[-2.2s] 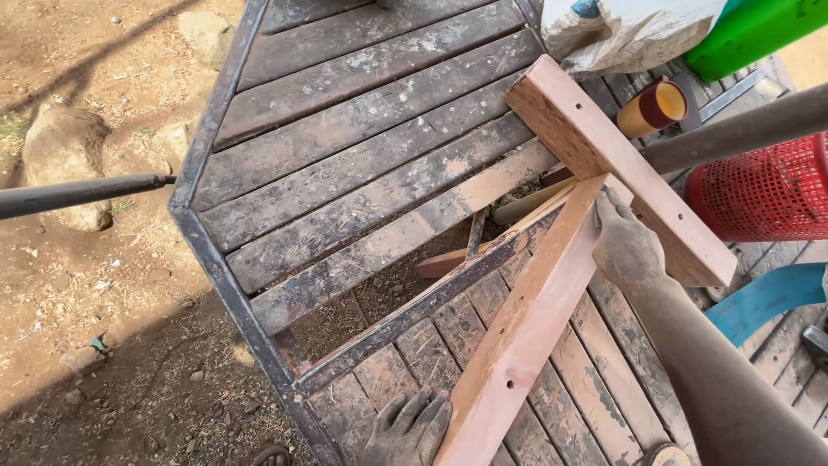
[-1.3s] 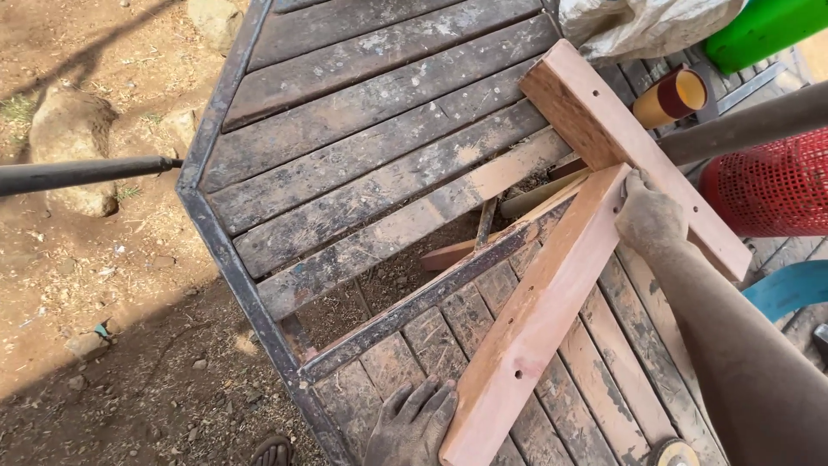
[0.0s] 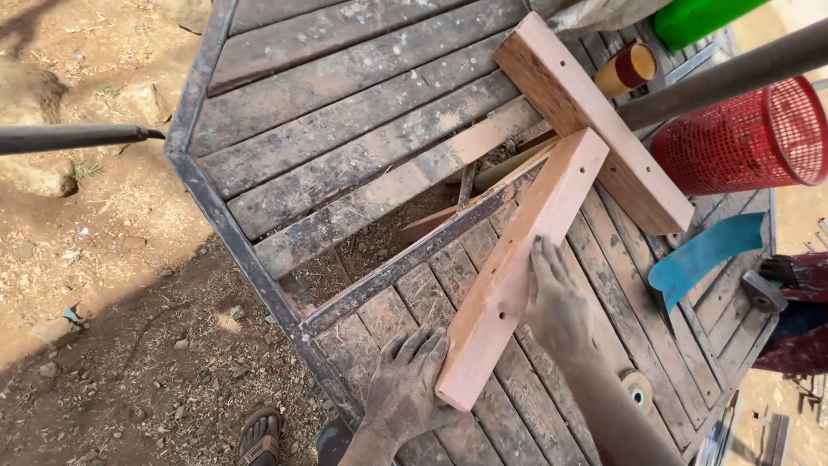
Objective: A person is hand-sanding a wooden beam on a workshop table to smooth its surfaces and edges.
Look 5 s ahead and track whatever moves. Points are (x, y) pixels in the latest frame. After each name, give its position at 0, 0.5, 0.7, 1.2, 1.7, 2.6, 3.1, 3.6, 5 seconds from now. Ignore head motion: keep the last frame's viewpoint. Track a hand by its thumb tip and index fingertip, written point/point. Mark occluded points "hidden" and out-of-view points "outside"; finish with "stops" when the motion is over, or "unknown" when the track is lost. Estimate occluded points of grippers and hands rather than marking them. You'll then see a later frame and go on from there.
wooden beam with drilled holes: (521, 267) (520, 271) (523, 261) (524, 264) (510, 278) (524, 269) (519, 284) (517, 282) (510, 279)
small dark piece of sandpaper: (542, 250) (583, 165) (537, 260) (520, 290) (467, 364) (516, 309) (494, 408) (489, 414) (497, 383)
left hand: (470, 411)/(444, 342) (466, 406)/(441, 341) (464, 401)/(443, 339) (447, 410)/(445, 349) (434, 385)/(439, 346) (454, 410)/(447, 349) (449, 408)/(452, 349) (456, 402)/(453, 351) (446, 395)/(440, 347)
right hand: (524, 275)/(538, 241) (567, 191)/(570, 162) (505, 280)/(525, 252) (484, 313)/(497, 289) (440, 388)/(451, 356) (484, 322)/(503, 298) (507, 423)/(509, 402) (491, 422)/(493, 392) (474, 412)/(493, 380)

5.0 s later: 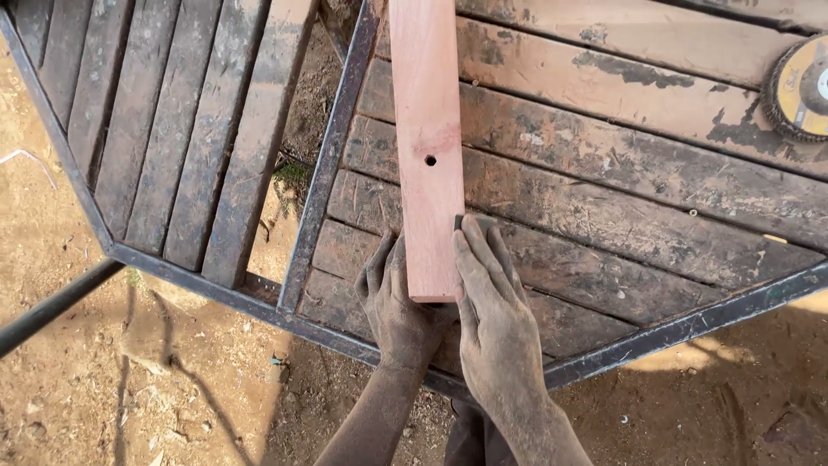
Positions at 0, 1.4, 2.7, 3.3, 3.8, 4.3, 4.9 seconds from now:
wooden beam with drilled holes: (426, 88) (428, 61) (438, 73) (433, 63) (428, 53) (419, 76) (407, 93)
small dark piece of sandpaper: (471, 233) outside outside outside (419, 112) (416, 127) (415, 132)
left hand: (447, 278)/(407, 232) (409, 255)/(404, 221) (468, 275)/(412, 230) (465, 275)/(412, 233) (465, 274)/(411, 233) (469, 279)/(410, 233) (476, 282)/(408, 235)
right hand: (462, 284)/(457, 235) (440, 39)/outside outside outside (411, 169)/(389, 128) (408, 169)/(394, 133) (412, 171)/(394, 133)

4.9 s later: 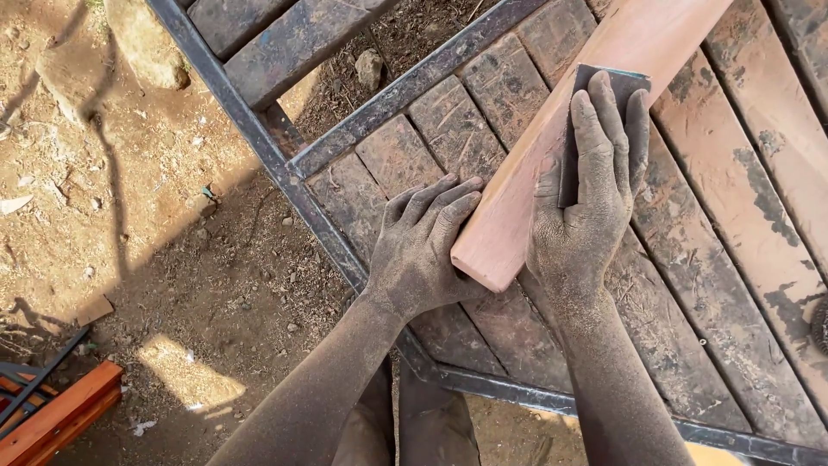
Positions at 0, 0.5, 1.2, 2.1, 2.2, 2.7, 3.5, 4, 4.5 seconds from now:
wooden beam with drilled holes: (602, 65) (624, 58) (642, 42) (634, 69) (636, 70) (627, 72) (637, 66) (624, 78) (613, 75)
small dark piece of sandpaper: (603, 116) (499, 245) (551, 164) outside outside outside outside outside outside
left hand: (504, 282)/(479, 197) (481, 264)/(477, 200) (501, 275)/(478, 199) (507, 276)/(482, 199) (494, 268)/(483, 201) (485, 254)/(485, 205) (485, 261)/(485, 210) (495, 269)/(481, 204) (498, 269)/(481, 202)
right hand: (560, 150)/(581, 100) (484, 297)/(473, 238) (552, 224)/(531, 178) outside outside outside outside outside outside

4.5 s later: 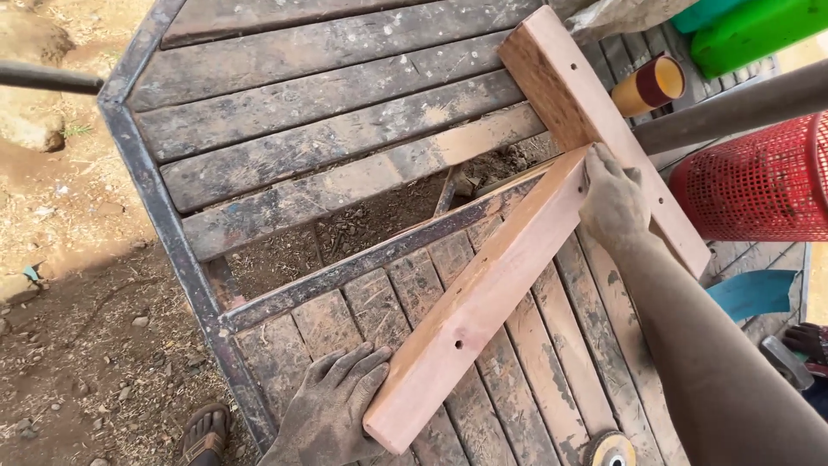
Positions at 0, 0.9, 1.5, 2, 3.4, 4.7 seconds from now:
wooden beam with drilled holes: (486, 294) (496, 292) (506, 290) (488, 303) (523, 333) (529, 303)
small dark piece of sandpaper: (599, 159) (536, 258) (579, 175) (524, 242) (570, 322) (483, 352)
left hand: (399, 426)/(392, 365) (405, 438)/(391, 366) (407, 437)/(395, 364) (401, 435)/(394, 367) (422, 456)/(416, 394) (366, 435)/(401, 381)
right hand: (605, 196)/(596, 150) (529, 297)/(518, 255) (568, 205)/(566, 176) (519, 240)/(511, 226) (569, 323)/(572, 296) (441, 371)/(471, 347)

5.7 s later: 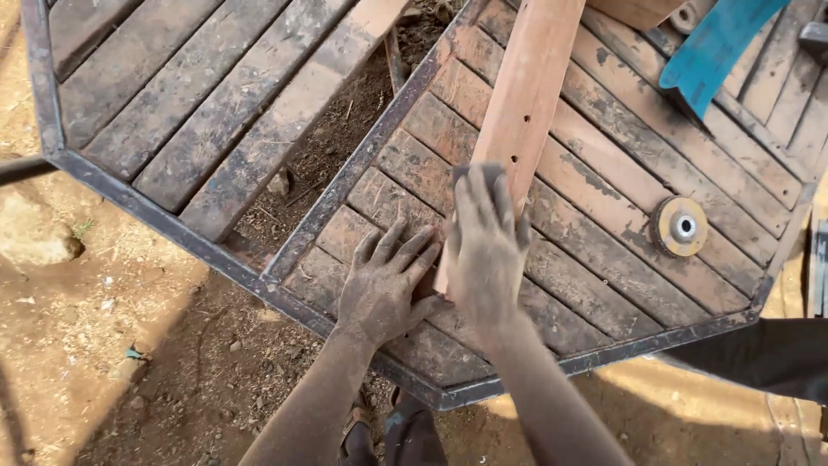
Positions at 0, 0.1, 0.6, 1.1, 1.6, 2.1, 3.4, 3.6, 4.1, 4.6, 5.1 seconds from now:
wooden beam with drilled holes: (524, 110) (532, 107) (528, 107) (525, 107) (527, 109) (529, 112) (524, 127) (518, 130) (516, 130) (515, 151) (512, 133)
small dark piece of sandpaper: (477, 184) (462, 259) (478, 254) (474, 276) (510, 259) (519, 205) outside (539, 63) outside (556, 16) (539, 19)
left hand: (443, 294)/(446, 243) (447, 286)/(447, 238) (451, 292)/(443, 235) (446, 291)/(438, 236) (442, 294)/(439, 240) (440, 294)/(439, 240) (454, 284)/(444, 227) (444, 278)/(440, 231) (429, 268)/(439, 231) (450, 311)/(449, 242) (458, 308)/(455, 252)
right hand: (458, 217)/(466, 183) (442, 290)/(446, 250) (454, 284)/(464, 245) (455, 308)/(466, 268) (491, 286)/(499, 256) (497, 235)/(508, 209) (541, 32)/(542, 9) (517, 90)/(527, 50) (530, 29)/outside (514, 74)/(542, 16) (525, 44)/(532, 21)

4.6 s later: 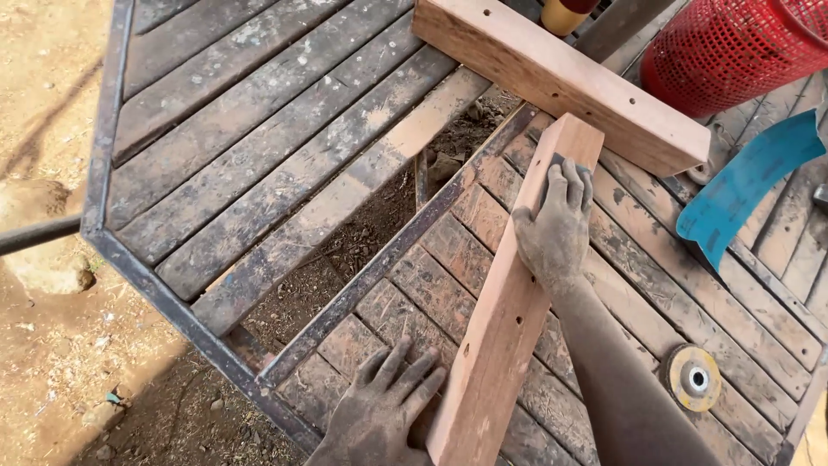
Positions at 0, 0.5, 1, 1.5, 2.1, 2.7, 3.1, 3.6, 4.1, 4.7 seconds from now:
wooden beam with drilled holes: (515, 287) (514, 272) (521, 280) (532, 254) (523, 242) (516, 254) (519, 248) (526, 249) stops
small dark piece of sandpaper: (564, 171) (548, 176) (553, 205) (534, 283) (581, 160) (581, 154) (587, 143) (587, 145) (581, 135) (576, 101)
left hand: (431, 446)/(440, 370) (440, 450)/(444, 383) (447, 360)/(450, 345) (480, 314)/(462, 318) (477, 318)/(458, 320) (472, 324)/(451, 324) (474, 320)/(455, 322) (478, 320)/(463, 323) (475, 326)/(458, 326) (480, 321)/(459, 326)
right hand: (521, 212)/(552, 168) (533, 195)/(542, 174) (534, 225)/(541, 201) (521, 315)/(522, 275) (571, 188)/(578, 149) (582, 191)/(587, 141) (580, 185)/(585, 141) (580, 178)/(580, 134) (569, 170)/(566, 125) (559, 142)/(559, 101)

